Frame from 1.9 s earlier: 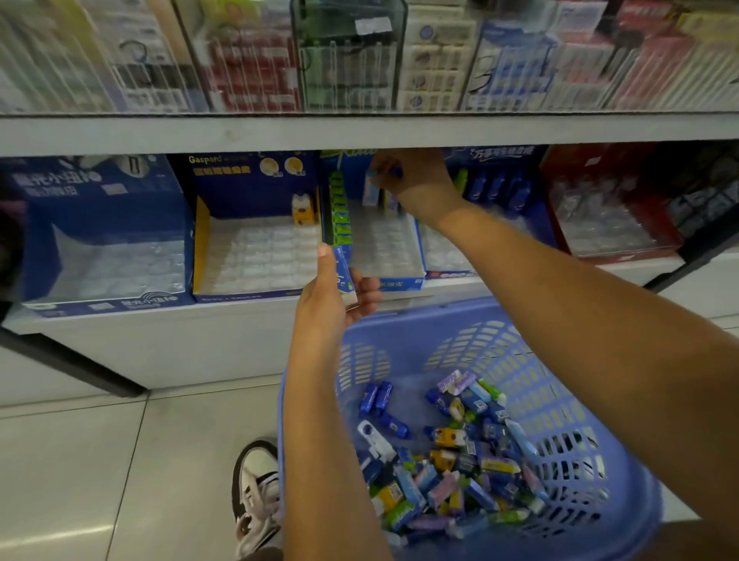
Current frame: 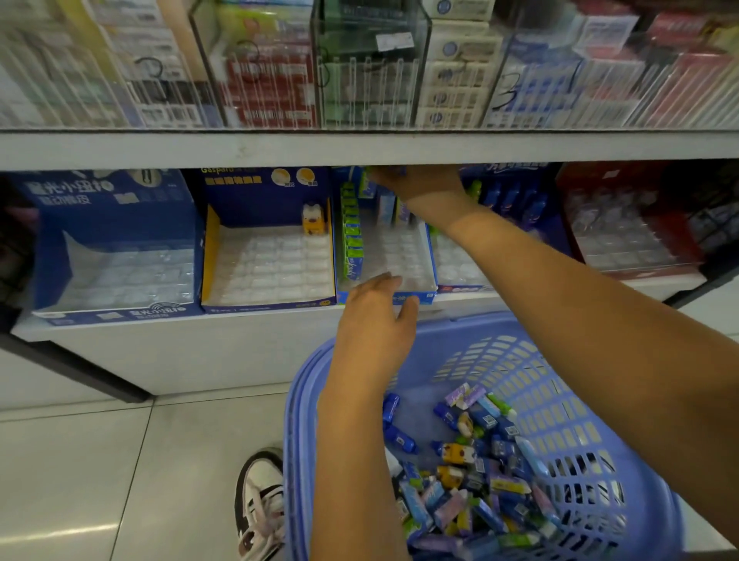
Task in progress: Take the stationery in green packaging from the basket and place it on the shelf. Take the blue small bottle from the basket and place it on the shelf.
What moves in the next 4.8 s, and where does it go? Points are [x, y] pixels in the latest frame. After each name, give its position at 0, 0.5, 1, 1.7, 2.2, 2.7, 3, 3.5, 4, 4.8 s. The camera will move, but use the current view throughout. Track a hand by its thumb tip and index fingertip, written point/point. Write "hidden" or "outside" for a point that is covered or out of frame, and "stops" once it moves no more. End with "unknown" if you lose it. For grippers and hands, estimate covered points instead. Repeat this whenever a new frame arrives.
small blue bottle: [400, 438] [400, 438] [400, 438] [400, 438] [400, 438] [421, 400] [457, 368] [478, 329] [467, 304] [485, 290]
small blue bottle: [446, 414] [446, 414] [446, 414] [446, 414] [446, 414] [458, 386] [500, 366] [541, 239] [517, 207] hidden
left hand: [412, 292]/[398, 269] [415, 300]/[396, 271] [412, 287]/[409, 278] [411, 460]/[416, 434] [389, 448]/[394, 433] [426, 375]/[433, 383] [492, 351]/[479, 367] [477, 290]/[495, 301] [472, 292]/[483, 282] [479, 285]/[496, 270]

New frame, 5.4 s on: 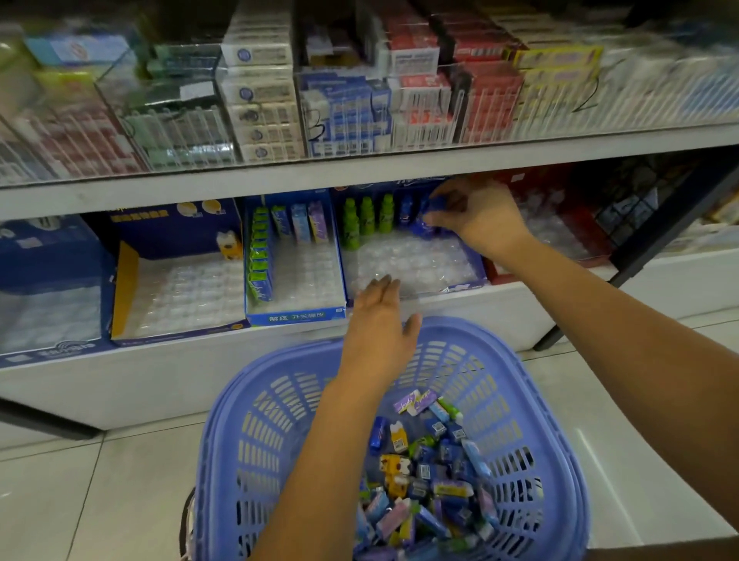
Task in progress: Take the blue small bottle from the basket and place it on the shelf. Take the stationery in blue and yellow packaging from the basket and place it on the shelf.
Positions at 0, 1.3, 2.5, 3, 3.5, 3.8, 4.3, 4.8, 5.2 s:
small blue bottle: [428, 216] [409, 222] stops
blue eraser with clear cap: hidden hidden [441, 380] [441, 348] [360, 275] [231, 249] [138, 242] [144, 250] [150, 252]
blue eraser with clear cap: hidden hidden hidden [406, 395] [269, 317] [161, 326] [84, 341] [104, 342] [117, 331]
left hand: [414, 306]/[393, 269] [397, 481]/[390, 490] [424, 463]/[410, 454] [409, 386]/[416, 396] [252, 309]/[271, 312] [156, 319]/[174, 324] [85, 340]/[97, 338] [106, 348]/[111, 333] [116, 339]/[119, 321]
right hand: [424, 219]/[432, 201] [421, 427]/[438, 425] [432, 366]/[423, 371] [442, 349]/[436, 338] [364, 271]/[351, 252] [241, 240]/[243, 228] [143, 230]/[147, 225] [138, 241]/[141, 232] [145, 245]/[165, 239]

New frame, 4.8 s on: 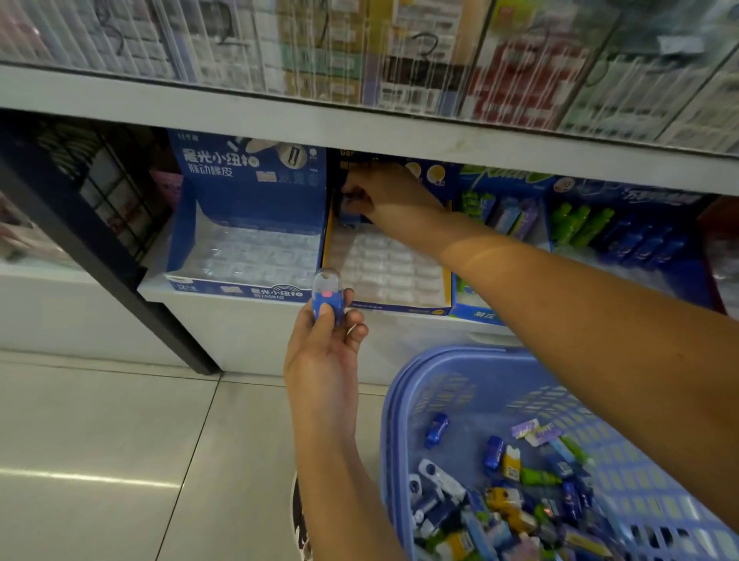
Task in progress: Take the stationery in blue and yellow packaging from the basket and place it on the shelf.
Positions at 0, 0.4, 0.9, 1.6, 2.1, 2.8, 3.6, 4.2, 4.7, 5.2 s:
blue eraser with clear cap: [328, 296] [341, 288] [374, 245] [351, 224] stops
blue and white stick eraser: hidden hidden hidden hidden [479, 526] [492, 466] [504, 410] [384, 244] [211, 201] [210, 212]
blue and white stick eraser: hidden hidden hidden hidden [462, 522] [473, 477] [485, 434] [321, 255] [195, 256] [202, 265]
left hand: [330, 303]/[343, 290] [342, 297]/[349, 279] [381, 256]/[364, 235] [416, 309]/[393, 275] [433, 309]/[451, 345] [440, 505]/[420, 490] [492, 418]/[487, 426] [310, 230]/[337, 255] [197, 244]/[218, 272] [200, 253]/[224, 274]
right hand: [349, 198]/[346, 189] [350, 204]/[360, 202] [377, 240]/[371, 224] [350, 216]/[346, 206] [462, 336]/[494, 350] [499, 512]/[490, 509] [511, 401]/[502, 394] [401, 224]/[396, 214] [219, 191]/[222, 190] [214, 191]/[219, 188]

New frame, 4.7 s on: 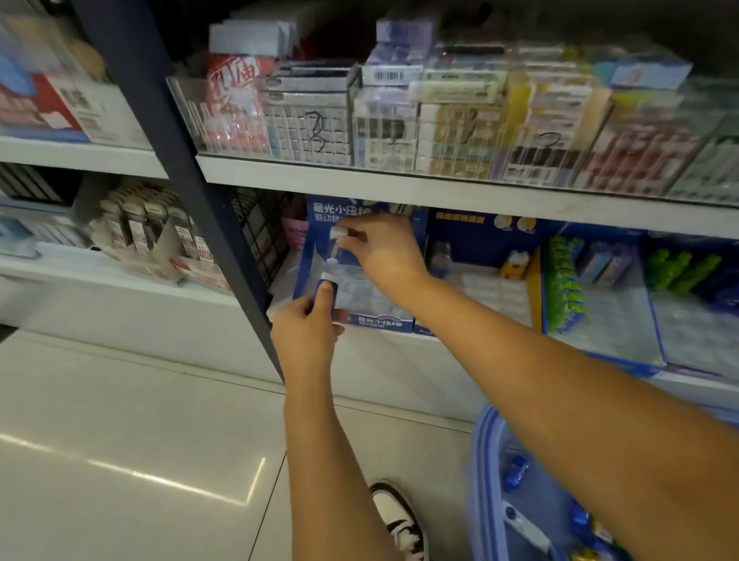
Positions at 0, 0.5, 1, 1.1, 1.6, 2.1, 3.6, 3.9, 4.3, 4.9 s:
blue and white stick eraser: [327, 289] [326, 297] [348, 280] [345, 270] [348, 248] [349, 255] stops
yellow and white eraser: hidden hidden hidden hidden hidden hidden [639, 545] [696, 475] [683, 371] [497, 254]
yellow and white eraser: hidden hidden hidden hidden hidden hidden [595, 515] [625, 441] [584, 324] [442, 316]
left hand: [325, 280]/[340, 303] [323, 286]/[338, 305] [336, 271]/[361, 285] [338, 277]/[341, 272] [369, 319]/[363, 297] [366, 284]/[382, 295] [603, 532]/[598, 535] [656, 449]/[673, 465] [622, 342]/[638, 343] [470, 317]/[466, 308]
right hand: [343, 237]/[342, 236] [331, 236]/[333, 233] [342, 276]/[340, 266] [348, 264]/[349, 249] [352, 233]/[349, 224] [394, 258]/[401, 259] [667, 539]/[671, 553] [721, 499]/[681, 465] [702, 370]/[685, 348] [509, 245]/[500, 235]

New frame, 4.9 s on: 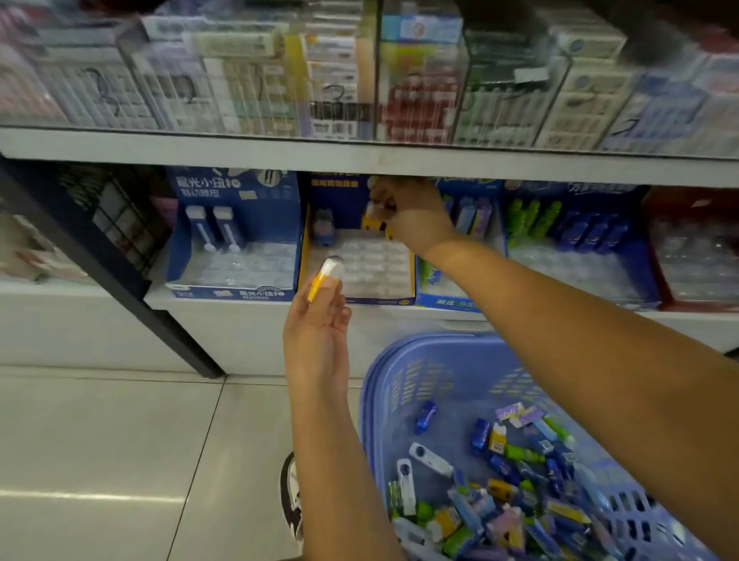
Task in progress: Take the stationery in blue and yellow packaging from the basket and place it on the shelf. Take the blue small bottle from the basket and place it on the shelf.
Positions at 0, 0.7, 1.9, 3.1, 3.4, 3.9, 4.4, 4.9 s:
yellow and white eraser: [324, 280] [350, 279] [398, 232] stops
small blue bottle: [503, 467] [503, 467] [503, 467] hidden hidden [554, 407] [623, 356] [637, 273]
small blue bottle: [480, 435] [480, 435] [480, 435] [480, 435] [480, 435] [492, 439] [554, 372] [554, 324]
left hand: [332, 277]/[331, 268] [351, 280]/[346, 269] [419, 297]/[407, 283] [467, 442]/[461, 442] [491, 434]/[473, 430] [492, 421]/[498, 441] [598, 371]/[592, 368] [595, 313]/[579, 316]
right hand: [381, 205]/[375, 197] [374, 210]/[370, 200] [403, 227]/[401, 218] [498, 462]/[492, 455] [503, 454]/[513, 457] [557, 400]/[542, 387] [636, 360]/[607, 336] [648, 261]/[655, 256]

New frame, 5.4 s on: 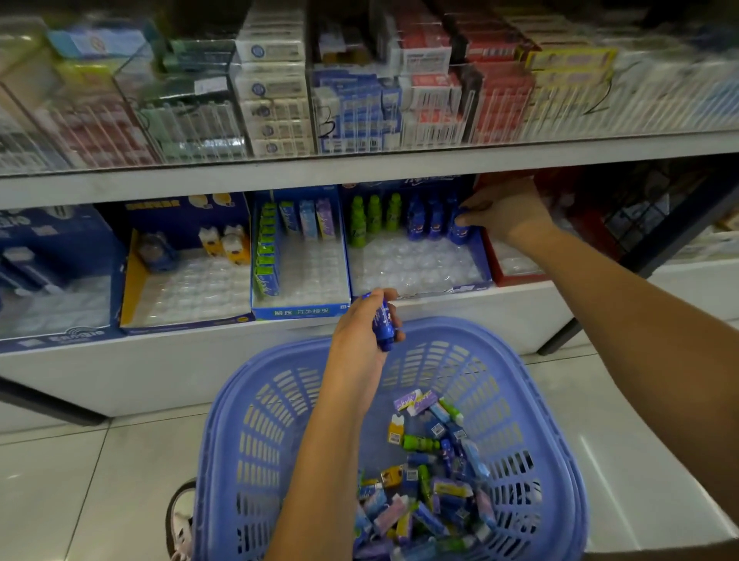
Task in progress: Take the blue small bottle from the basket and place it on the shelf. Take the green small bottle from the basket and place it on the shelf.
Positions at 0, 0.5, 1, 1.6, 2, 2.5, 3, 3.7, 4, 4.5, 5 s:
small blue bottle: [382, 323] [389, 316] [400, 280] [451, 223] [442, 231] stops
small green bottle: [420, 444] [420, 444] [420, 444] [420, 444] [420, 444] [420, 444] [420, 444] [393, 450] [381, 452] [344, 397] [343, 401]
small green bottle: [424, 481] [424, 481] [424, 481] [424, 481] [424, 481] [424, 481] [424, 481] [424, 481] [424, 481] [405, 461] [368, 371]
left hand: [376, 293]/[398, 297] [380, 286]/[405, 285] [400, 288]/[389, 266] [432, 313]/[427, 268] [431, 318]/[431, 276] [434, 316]/[429, 270] [377, 486]/[374, 482] [394, 434]/[389, 440] [371, 443]/[371, 456] [335, 380]/[343, 399] [351, 366]/[363, 397]
right hand: [457, 218]/[463, 202] [455, 230]/[462, 214] [418, 275]/[410, 270] [451, 222]/[454, 204] [442, 234]/[442, 215] [439, 236]/[444, 219] [404, 431]/[419, 433] [395, 463]/[403, 457] [421, 468]/[429, 458] [411, 470]/[417, 469] [361, 385]/[356, 364]

